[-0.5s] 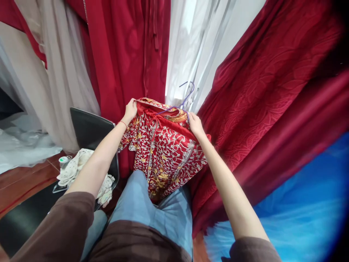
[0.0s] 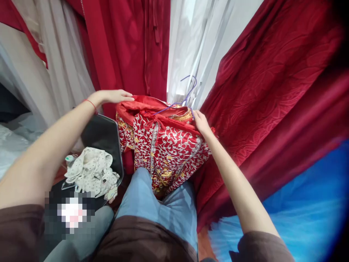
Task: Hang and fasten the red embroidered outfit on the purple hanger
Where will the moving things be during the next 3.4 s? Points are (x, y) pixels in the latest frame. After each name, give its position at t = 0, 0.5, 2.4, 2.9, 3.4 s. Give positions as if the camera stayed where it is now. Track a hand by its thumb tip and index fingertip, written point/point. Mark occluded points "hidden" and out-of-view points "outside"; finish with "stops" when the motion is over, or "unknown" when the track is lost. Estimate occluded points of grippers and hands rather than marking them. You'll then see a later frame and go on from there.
red and gold embroidered jacket: (136, 116) (152, 117) (148, 113) (161, 127) (157, 128)
left hand: (124, 86)/(122, 90) (151, 123)/(147, 113) (135, 137)/(127, 129) (191, 110)/(197, 106) (193, 109)/(194, 109)

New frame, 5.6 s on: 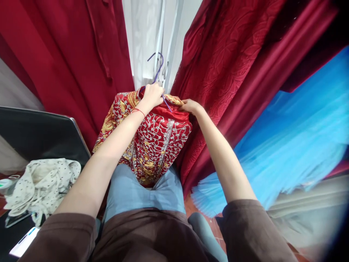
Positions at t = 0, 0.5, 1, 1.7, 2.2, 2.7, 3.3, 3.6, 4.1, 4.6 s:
red and gold embroidered jacket: (128, 113) (130, 112) (148, 122) (145, 121) (141, 123) (153, 131) (150, 132) (147, 134) (148, 130) (150, 130)
left hand: (162, 96)/(162, 94) (162, 97)/(164, 94) (162, 103)/(165, 94) (164, 121)/(165, 108) (168, 112)/(165, 109) (167, 104)/(168, 99) (142, 93)/(137, 99) (143, 96)/(138, 101) (139, 107)/(137, 103) (134, 157)/(134, 157)
right hand: (177, 109)/(176, 107) (200, 120)/(195, 119) (171, 140)/(171, 137) (174, 145)/(173, 138) (188, 148)/(186, 146) (155, 146)/(156, 147) (169, 129)/(171, 130) (163, 108)/(162, 115) (155, 134)/(157, 135) (156, 159)/(156, 160)

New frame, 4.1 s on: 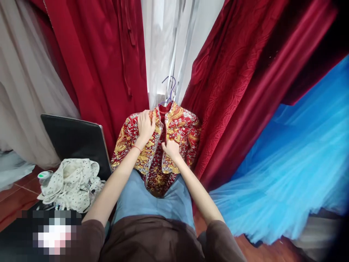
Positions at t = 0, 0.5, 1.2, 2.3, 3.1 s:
left hand: (153, 118)/(151, 115) (144, 164)/(144, 165) (154, 176)/(155, 176) (168, 177)/(169, 177) (157, 175)/(157, 174)
right hand: (164, 142)/(166, 144) (164, 167)/(165, 168) (159, 169)/(159, 167) (189, 144)/(187, 145) (193, 165)/(196, 170)

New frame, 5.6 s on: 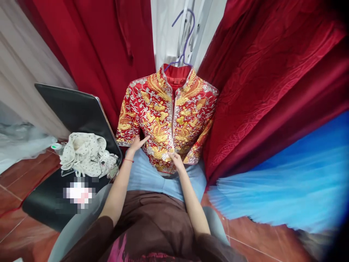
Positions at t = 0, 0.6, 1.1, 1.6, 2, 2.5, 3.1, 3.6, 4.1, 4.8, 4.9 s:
right hand: (169, 152)/(169, 155) (165, 152)/(165, 154) (172, 154)/(170, 155) (168, 155)/(166, 158) (170, 151)/(169, 152) (171, 146)/(170, 146) (169, 155)/(167, 156) (167, 158)/(171, 165) (166, 160)/(166, 158) stops

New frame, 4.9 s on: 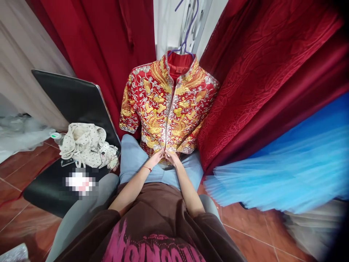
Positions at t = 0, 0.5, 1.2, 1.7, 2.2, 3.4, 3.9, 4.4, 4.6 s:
right hand: (164, 151)/(165, 150) (165, 149)/(167, 149) (164, 148)/(165, 153) (166, 147)/(167, 152) (162, 149)/(163, 154) (160, 138)/(159, 140) (165, 136)/(162, 140) unknown

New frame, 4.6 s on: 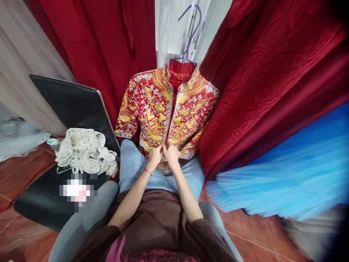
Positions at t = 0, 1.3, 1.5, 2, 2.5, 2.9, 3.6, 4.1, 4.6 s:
left hand: (163, 150)/(163, 146) (162, 152)/(163, 147) (162, 153)/(164, 149) (162, 152)/(163, 149) (162, 152)/(163, 146) (163, 151)/(163, 147) (164, 151)/(164, 149) (166, 149)/(165, 152) (167, 149)/(165, 153)
right hand: (164, 144)/(167, 147) (164, 146)/(166, 147) (164, 146)/(167, 148) (162, 145)/(166, 148) (164, 145)/(166, 148) (164, 147)/(165, 149) (164, 145)/(163, 145) (170, 136)/(167, 135) (180, 90)/(176, 89)

